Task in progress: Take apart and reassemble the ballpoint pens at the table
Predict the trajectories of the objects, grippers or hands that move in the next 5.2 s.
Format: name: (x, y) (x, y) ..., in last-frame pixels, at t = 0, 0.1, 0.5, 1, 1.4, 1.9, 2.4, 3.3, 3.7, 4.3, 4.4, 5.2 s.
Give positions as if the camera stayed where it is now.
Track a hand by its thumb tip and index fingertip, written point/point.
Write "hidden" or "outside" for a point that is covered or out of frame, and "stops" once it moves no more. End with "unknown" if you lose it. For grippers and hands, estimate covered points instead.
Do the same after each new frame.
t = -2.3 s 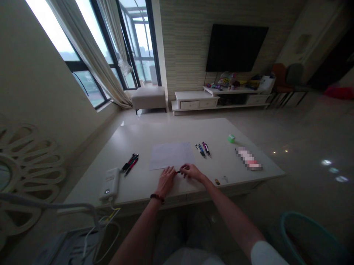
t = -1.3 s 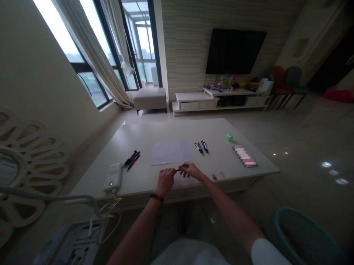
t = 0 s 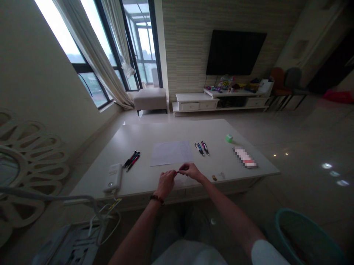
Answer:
red ballpoint pen (barrel): (178, 172) (178, 171) (177, 173) (177, 172) (177, 172) (177, 172) (177, 171) (179, 172) (179, 174) (175, 175) (175, 174) (173, 177)
black pen grip section: hidden hidden hidden hidden hidden hidden hidden (182, 165) (184, 165) (191, 160) (190, 161) (174, 147)
right hand: (178, 171)/(180, 171) (178, 171)/(180, 171) (178, 170)/(180, 173) (178, 171)/(179, 173) (177, 170)/(179, 173) (177, 173)/(179, 172) (180, 168)/(181, 170) (180, 166)/(180, 166) (183, 166)/(181, 163) (187, 161)/(189, 159) (187, 166)/(188, 161) (184, 163)/(185, 166)

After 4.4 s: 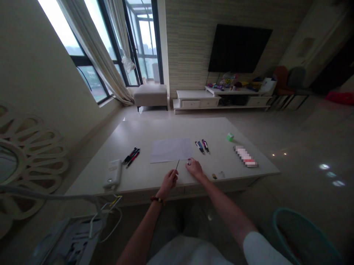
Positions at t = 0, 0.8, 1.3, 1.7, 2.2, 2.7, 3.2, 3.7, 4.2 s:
red ballpoint pen (barrel): (175, 172) (173, 175) (172, 174) (166, 174) (167, 170) (167, 170) (162, 165) (162, 165) (167, 166)
black pen grip section: (190, 159) (174, 145) stops
thin pen ink refill: (178, 164) (177, 168) (176, 170) (178, 164) (176, 163) (176, 163) (173, 162) (170, 161) hidden
left hand: (177, 171)/(177, 175) (175, 173)/(175, 178) (174, 173)/(174, 179) (169, 174)/(168, 175) (160, 168)/(160, 168) (158, 170)/(156, 165) (163, 166)/(165, 164) (163, 166)/(165, 164) (166, 168)/(170, 166)
right hand: (187, 163)/(188, 159) (185, 161)/(185, 164) (180, 167)/(180, 168) (183, 161)/(183, 162) (205, 163)/(205, 162) (200, 163)/(200, 161) (178, 162)/(178, 162) (176, 162)/(173, 162) (171, 164)/(170, 163)

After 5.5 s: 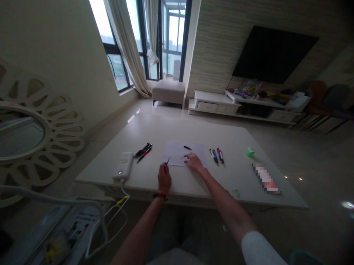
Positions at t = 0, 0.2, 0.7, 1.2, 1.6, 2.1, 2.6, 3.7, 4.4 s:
red ballpoint pen (barrel): (165, 166) (168, 166) (172, 166) (173, 167) (173, 167) (172, 167) (171, 166) (174, 166) (175, 167)
black pen grip section: (188, 147) (188, 147) (188, 147) (188, 147) (188, 147) (188, 147) (188, 147) (190, 158) (186, 163)
thin pen ink refill: (168, 160) (173, 163) (177, 163) (177, 164) (177, 163) (176, 164) (175, 162) (178, 163) (179, 165)
left hand: (167, 168)/(168, 164) (169, 168)/(171, 166) (173, 168)/(175, 167) (173, 169)/(176, 167) (173, 169)/(175, 167) (173, 169)/(175, 168) (172, 168)/(174, 167) (175, 169)/(176, 168) (176, 170)/(178, 170)
right hand: (185, 162)/(184, 158) (181, 160)/(181, 158) (183, 159)/(184, 158) (180, 160)/(180, 160) (181, 159)/(181, 159) (179, 160)/(180, 160) (187, 155)/(188, 152) (193, 158)/(193, 156) (188, 163)/(188, 162)

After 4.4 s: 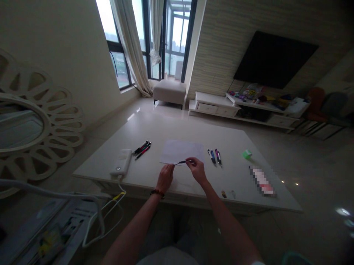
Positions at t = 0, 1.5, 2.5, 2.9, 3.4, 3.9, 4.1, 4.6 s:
red ballpoint pen (barrel): (173, 166) (178, 169) stops
black pen grip section: (184, 162) (182, 169) hidden hidden hidden hidden hidden hidden
right hand: (186, 162)/(186, 161) (182, 166)/(182, 169) stops

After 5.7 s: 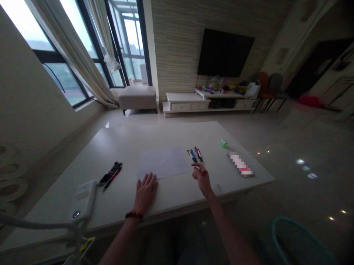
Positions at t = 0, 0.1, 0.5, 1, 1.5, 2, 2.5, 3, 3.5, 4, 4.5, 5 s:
red ballpoint pen (barrel): (201, 170) (201, 159) (188, 140) (178, 140) (180, 145) (180, 145) (183, 143) (195, 149) (194, 155) stops
red ballpoint pen (barrel): (112, 178) (112, 178) (112, 178) (112, 178) (112, 178) (112, 178) (112, 178) (112, 178) (114, 175) (143, 177) (166, 189) (176, 188)
black pen grip section: hidden hidden hidden hidden hidden hidden hidden hidden hidden (153, 184) (176, 190) hidden
left hand: (156, 183)/(156, 175) (156, 183)/(157, 176) (156, 183)/(157, 176) (155, 183)/(158, 175) (155, 184)/(157, 175) (155, 184)/(156, 174) (155, 184)/(156, 174) (156, 183)/(157, 175) (113, 180)/(110, 179) (148, 181)/(150, 181) (167, 194)/(166, 190) (173, 195)/(175, 194)
right hand: (195, 167)/(192, 166) (199, 156)/(192, 159) (192, 134)/(186, 141) (176, 135)/(172, 141) (171, 143)/(171, 146) (174, 146)/(173, 149) (175, 143)/(174, 143) (193, 153)/(194, 145) (212, 194)/(211, 192) (182, 197)/(179, 211) (181, 189)/(184, 194) (182, 182)/(184, 193)

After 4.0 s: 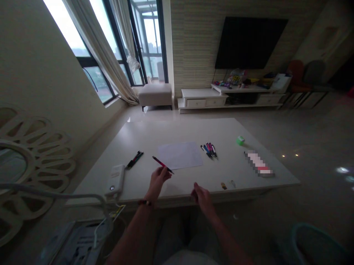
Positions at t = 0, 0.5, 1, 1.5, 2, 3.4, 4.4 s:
red ballpoint pen (barrel): (161, 164) (181, 177) (190, 177) (187, 174) (182, 173) (182, 173) (178, 172)
black pen grip section: (170, 171) (191, 178) hidden hidden hidden (187, 172) (198, 161)
left hand: (166, 167)/(167, 168) (183, 180)/(181, 177) (188, 182)/(189, 181) (185, 176)/(185, 183) (179, 176)/(181, 177) stops
right hand: (196, 184)/(192, 196) (195, 177)/(197, 183) (196, 171)/(198, 182) (193, 170)/(193, 178) (185, 171)/(187, 176) (184, 169)/(186, 171) (203, 161)/(201, 161)

